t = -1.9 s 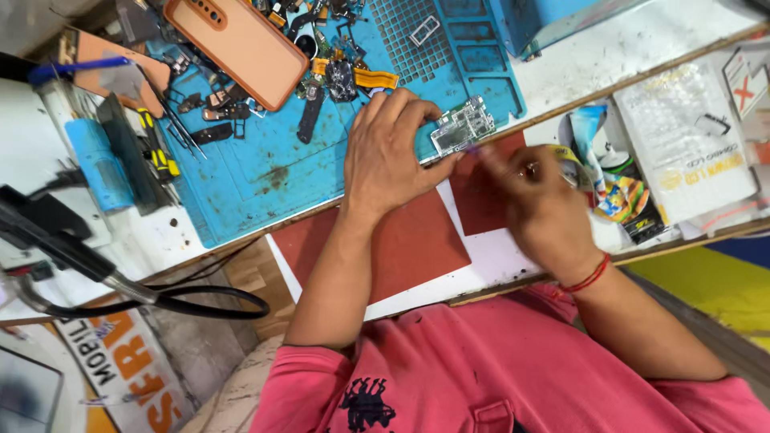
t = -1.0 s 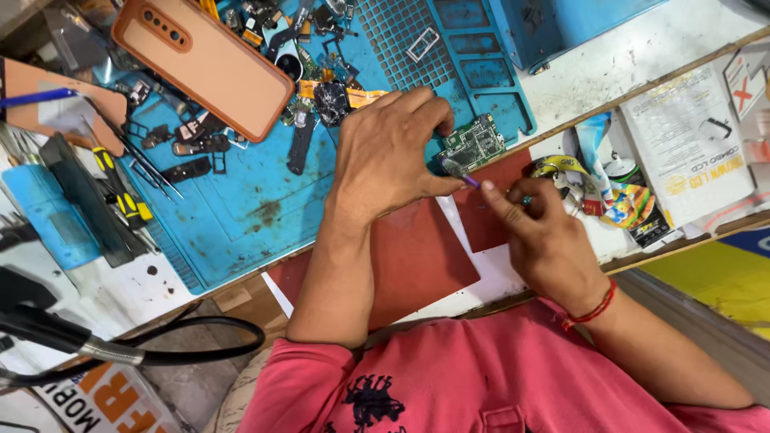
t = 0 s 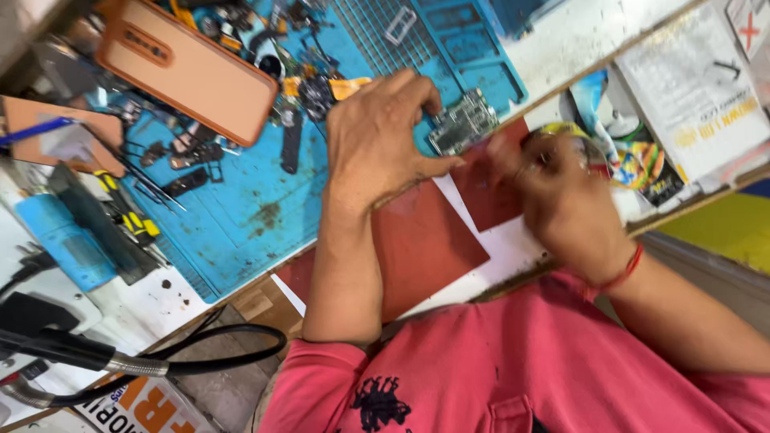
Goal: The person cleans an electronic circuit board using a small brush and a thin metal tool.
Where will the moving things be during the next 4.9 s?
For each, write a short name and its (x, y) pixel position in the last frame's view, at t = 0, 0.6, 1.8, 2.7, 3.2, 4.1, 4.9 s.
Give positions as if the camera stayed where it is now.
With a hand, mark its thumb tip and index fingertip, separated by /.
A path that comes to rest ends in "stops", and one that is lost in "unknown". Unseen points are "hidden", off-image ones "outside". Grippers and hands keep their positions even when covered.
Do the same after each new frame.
purple toothbrush: (493, 144) (485, 159) (486, 157) (490, 154) (520, 133) (512, 133) (520, 123)
right hand: (533, 178)/(492, 142) (527, 197)/(485, 160) (535, 188)/(490, 160) (553, 170)/(499, 153) (564, 155)/(525, 133) (562, 144)/(508, 133) (557, 139)/(515, 122)

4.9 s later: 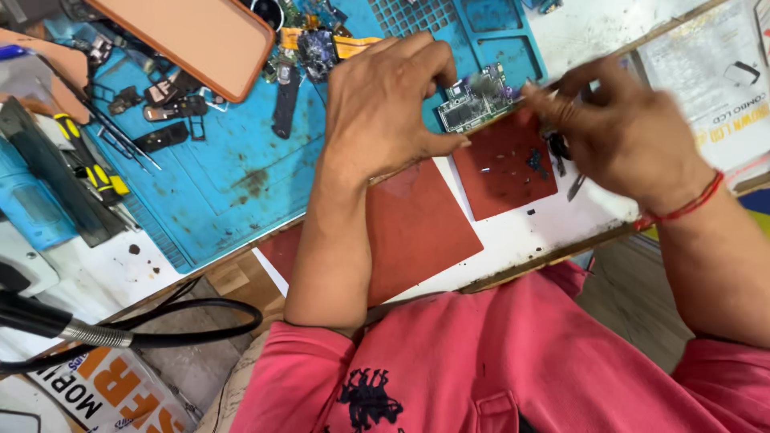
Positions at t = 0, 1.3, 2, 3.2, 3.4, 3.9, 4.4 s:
purple toothbrush: (525, 93) (485, 137) (486, 138) (484, 136) (507, 122) (527, 102) (492, 133)
small green circuit board: (475, 100) (474, 89) (479, 86) (477, 83) (475, 91) stops
left hand: (459, 143)/(432, 88) (459, 142)/(437, 75) (460, 134)/(440, 72) (458, 132)/(441, 67) (458, 133)/(438, 76) (460, 135)/(435, 80) (452, 133)/(431, 76)
right hand: (561, 113)/(520, 90) (532, 170)/(489, 140) (524, 172)/(485, 140) (521, 175)/(483, 136) (541, 164)/(504, 119) (552, 160)/(527, 110) (526, 180)/(489, 136)

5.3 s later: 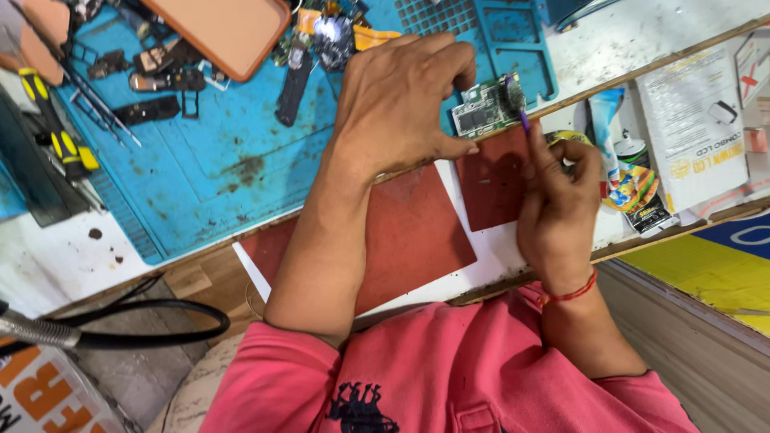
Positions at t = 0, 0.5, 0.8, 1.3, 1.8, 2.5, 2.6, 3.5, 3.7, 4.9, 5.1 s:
purple toothbrush: (527, 124) (525, 130) (523, 131) (463, 146) (428, 151) (411, 140) (429, 160) (330, 186) (340, 199) (354, 178) (374, 194)
small green circuit board: (486, 107) (487, 107) (486, 106) (417, 141) (430, 131) (421, 118) (418, 121) (411, 143) stops
left hand: (465, 148)/(454, 87) (467, 148)/(454, 87) (472, 140)/(456, 84) (398, 175)/(386, 130) (402, 179)/(397, 155) (397, 164)/(387, 139) (391, 171)/(384, 146) (337, 208)/(313, 172) (334, 215)/(326, 198) (344, 209)/(355, 189) (360, 216)/(371, 194)
right hand: (550, 183)/(535, 126) (548, 191)/(527, 130) (541, 173)/(529, 136) (509, 186)/(467, 150) (467, 192)/(438, 159) (441, 191)/(420, 150) (460, 205)/(435, 165) (435, 163)/(405, 106) (433, 165)/(408, 115) (438, 161)/(409, 115) (438, 159)/(407, 113)

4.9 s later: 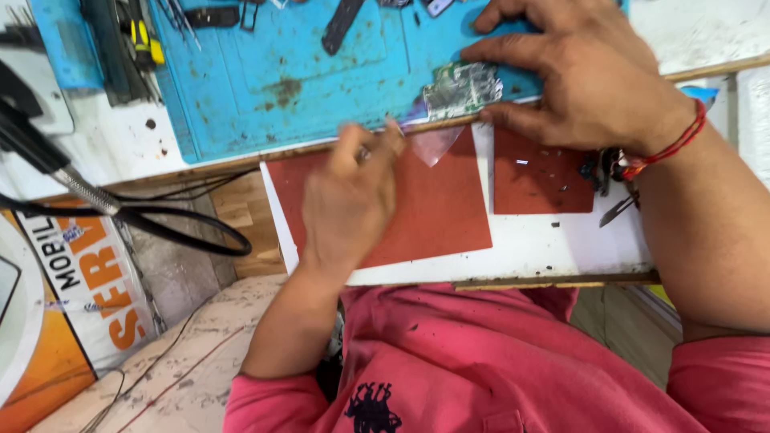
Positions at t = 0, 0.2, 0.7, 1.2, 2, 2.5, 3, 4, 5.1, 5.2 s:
purple toothbrush: (402, 123) (418, 138) (392, 110) (430, 135) (434, 119) (437, 124) (406, 105) (421, 112) (404, 109) (437, 136)
left hand: (385, 154)/(401, 133) (399, 161)/(415, 136) (383, 134)/(385, 115) (410, 156)/(424, 135) (414, 149)/(439, 118) (413, 158)/(431, 129) (387, 143)/(400, 110) (413, 138)/(417, 128) (390, 146)/(402, 112) (415, 161)/(432, 135)
right hand: (493, 117)/(471, 59) (493, 113)/(469, 53) (497, 114)/(480, 55) (497, 103)/(475, 46) (499, 105)/(484, 42) (507, 101)/(494, 45) (509, 111)/(483, 54) (502, 99)/(477, 44) (504, 99)/(479, 48) (504, 93)/(481, 41)

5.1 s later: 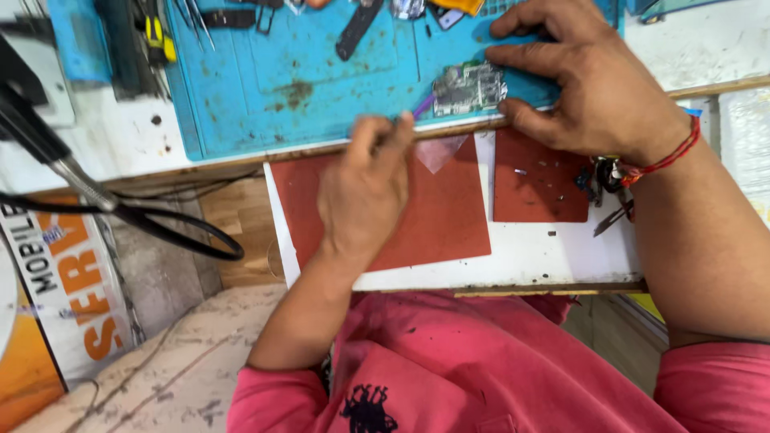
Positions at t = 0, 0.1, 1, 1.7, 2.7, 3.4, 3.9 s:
purple toothbrush: (414, 115) (444, 143) (423, 137) (415, 125) (407, 103) (421, 122) (441, 140)
left hand: (398, 151)/(412, 118) (422, 166)/(440, 141) (403, 160)/(417, 136) (398, 151)/(411, 128) (389, 135)/(403, 108) (404, 149)/(421, 122) (415, 168)/(446, 136)

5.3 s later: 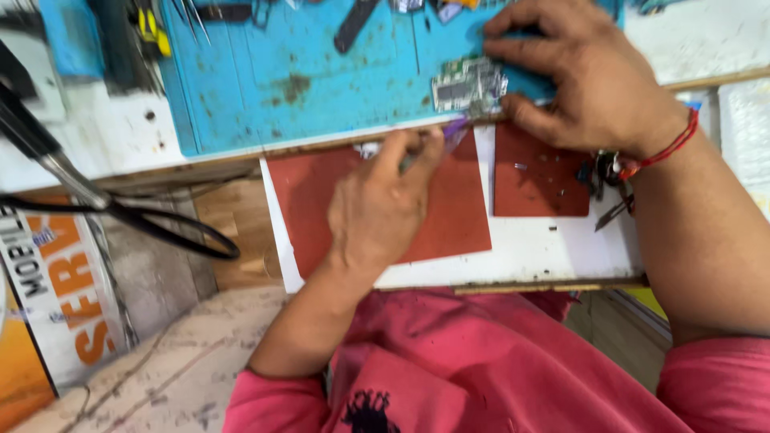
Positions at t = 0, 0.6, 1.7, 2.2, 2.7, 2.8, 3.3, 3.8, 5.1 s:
purple toothbrush: (445, 133) (408, 110) (434, 109) (410, 114) (409, 112) (431, 134) (423, 108) (419, 89) (421, 116)
small green circuit board: (469, 87) (468, 90) (468, 86) (467, 84) (468, 81) (461, 85) (470, 76) (463, 73) (464, 66)
left hand: (416, 168)/(444, 136) (393, 146)/(407, 112) (415, 136)/(432, 107) (396, 150)/(414, 118) (397, 153)/(416, 125) (398, 153)/(418, 125) (399, 143)/(415, 107) (393, 144)/(409, 101) (399, 140)/(412, 114)

